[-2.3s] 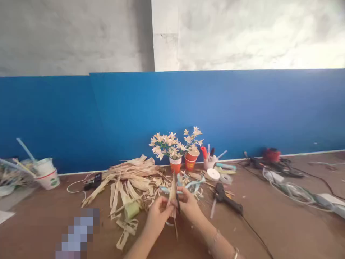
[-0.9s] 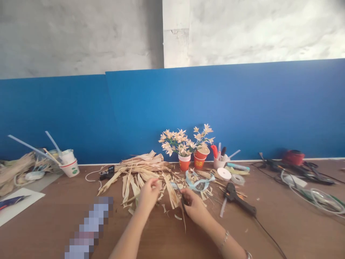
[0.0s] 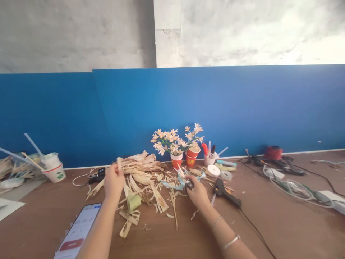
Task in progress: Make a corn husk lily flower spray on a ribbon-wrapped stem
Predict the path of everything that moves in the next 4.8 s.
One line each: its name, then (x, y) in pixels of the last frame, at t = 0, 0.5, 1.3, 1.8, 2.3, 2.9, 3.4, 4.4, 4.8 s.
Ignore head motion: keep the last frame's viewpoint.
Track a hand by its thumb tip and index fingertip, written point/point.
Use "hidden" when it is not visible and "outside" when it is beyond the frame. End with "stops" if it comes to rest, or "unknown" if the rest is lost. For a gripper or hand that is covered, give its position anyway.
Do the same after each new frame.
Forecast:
black-handled scissors: (187, 181) (205, 173) (180, 183) (209, 176) (205, 176) (207, 176) (203, 174) (194, 176) (188, 178)
light green ribbon spool: (134, 202) (134, 202) (134, 202) (134, 202) (134, 202) (131, 203) (118, 213) stops
thin pointed husk stem: (174, 209) (174, 209) hidden hidden (167, 217) (162, 228) (165, 212) stops
broad corn husk offcut: (159, 199) (159, 199) (159, 199) (159, 199) (151, 197) (143, 195) (132, 198) stops
light blue ribbon: (181, 182) (185, 185) (196, 175) stops
left hand: (120, 170)/(120, 166) (163, 197)/(168, 198) (164, 190)/(166, 179) (180, 202)/(186, 188) (148, 198)/(153, 195) (158, 211)/(167, 200) (178, 197)/(184, 187) (157, 200)/(162, 194) (159, 183)/(162, 177)
right hand: (188, 188)/(185, 179) (199, 176)/(202, 170) (187, 192)/(181, 183) (201, 177)/(206, 173) (198, 178)/(204, 173) (200, 177)/(206, 173) (199, 179)/(202, 172) (194, 182)/(192, 175) (187, 184)/(186, 177)

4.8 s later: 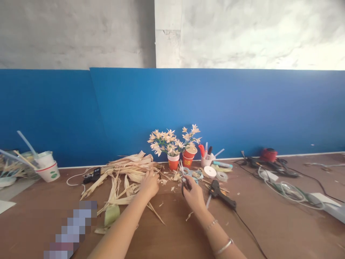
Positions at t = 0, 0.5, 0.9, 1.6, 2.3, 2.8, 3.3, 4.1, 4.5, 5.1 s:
black-handled scissors: (184, 178) (185, 179) (186, 178) (175, 190) (176, 193) (176, 192) (180, 190) (179, 191) (171, 201) (170, 201)
small pale corn husk piece: hidden hidden (157, 172) (172, 185) (165, 185) (164, 185) (168, 180) (166, 185) (156, 181) (155, 180)
right hand: (183, 185)/(182, 177) (184, 185)/(183, 177) (185, 184)/(184, 177) (169, 193)/(172, 185) (168, 198)/(172, 189) (167, 199)/(172, 188) (171, 192)/(175, 184) (170, 192)/(174, 185) (163, 204)/(164, 200) (162, 203)/(162, 204)

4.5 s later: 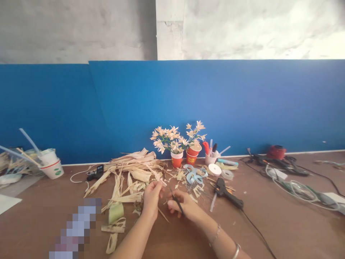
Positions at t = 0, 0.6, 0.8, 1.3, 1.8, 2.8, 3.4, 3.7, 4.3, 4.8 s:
left hand: (163, 181)/(162, 187) (165, 184)/(164, 189) (165, 184)/(165, 189) (166, 183)/(164, 186) (166, 183)/(164, 185) (166, 185)/(164, 187) (167, 186)/(164, 188) (167, 187)/(163, 187) (163, 182)/(161, 184) (160, 182)/(160, 184)
right hand: (168, 203)/(168, 199) (166, 202)/(166, 202) (168, 201)/(167, 203) (168, 199)/(170, 203) (168, 200)/(169, 203) (169, 203)/(169, 205) (171, 204)/(173, 207) (172, 205)/(174, 208) (172, 207)/(173, 209) (172, 211)/(172, 212)

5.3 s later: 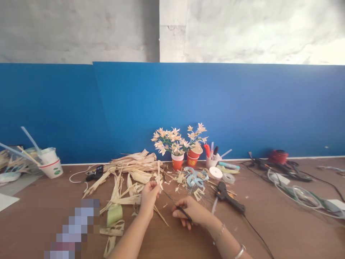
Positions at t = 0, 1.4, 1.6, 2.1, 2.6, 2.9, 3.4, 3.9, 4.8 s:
small pale corn husk piece: (158, 178) (158, 177) (158, 177) (157, 177) (156, 177) (156, 178) (155, 181) (158, 183) (161, 187)

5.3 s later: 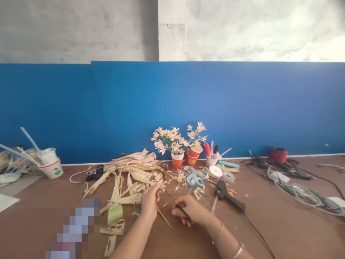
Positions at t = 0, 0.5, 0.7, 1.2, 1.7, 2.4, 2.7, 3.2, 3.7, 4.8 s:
small pale corn husk piece: (161, 186) (161, 186) (159, 184) (159, 179) stops
right hand: (170, 214)/(173, 215) (171, 213)/(173, 215) (176, 215)/(176, 218) (178, 215)/(178, 217) (176, 213)/(176, 216) (174, 213)/(175, 217) (174, 213)/(174, 215) (174, 212)/(175, 216) (175, 213)/(177, 217) (176, 214)/(178, 217)

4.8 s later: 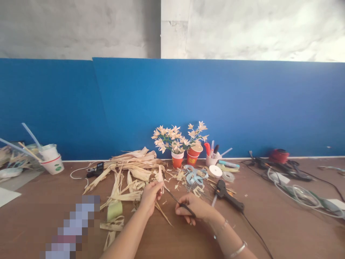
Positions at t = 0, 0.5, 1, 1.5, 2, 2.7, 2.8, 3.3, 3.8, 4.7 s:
black-handled scissors: (179, 203) (185, 194) (169, 190) (184, 191) (183, 192) (175, 202) (174, 200) (178, 196) (185, 192) (174, 200)
small pale corn husk piece: (160, 177) (158, 176) (165, 181) (166, 178) (170, 184) (160, 179) (163, 180) (164, 183) (173, 184) (160, 177)
left hand: (165, 182)/(162, 187) (163, 181)/(162, 186) (171, 187)/(168, 193) (169, 183)/(169, 189) (175, 188)/(175, 186) (162, 177)/(159, 182) (165, 178)/(162, 185) (167, 181)/(164, 186) (177, 189)/(176, 192) (164, 176)/(164, 181)
right hand: (175, 212)/(177, 215) (177, 201)/(177, 196) (177, 201)/(170, 189) (174, 191)/(178, 182) (175, 195)/(176, 187) (165, 203)/(166, 202) (165, 201)/(166, 202) (168, 192)/(172, 196) (177, 189)/(179, 184) (166, 203)/(169, 204)

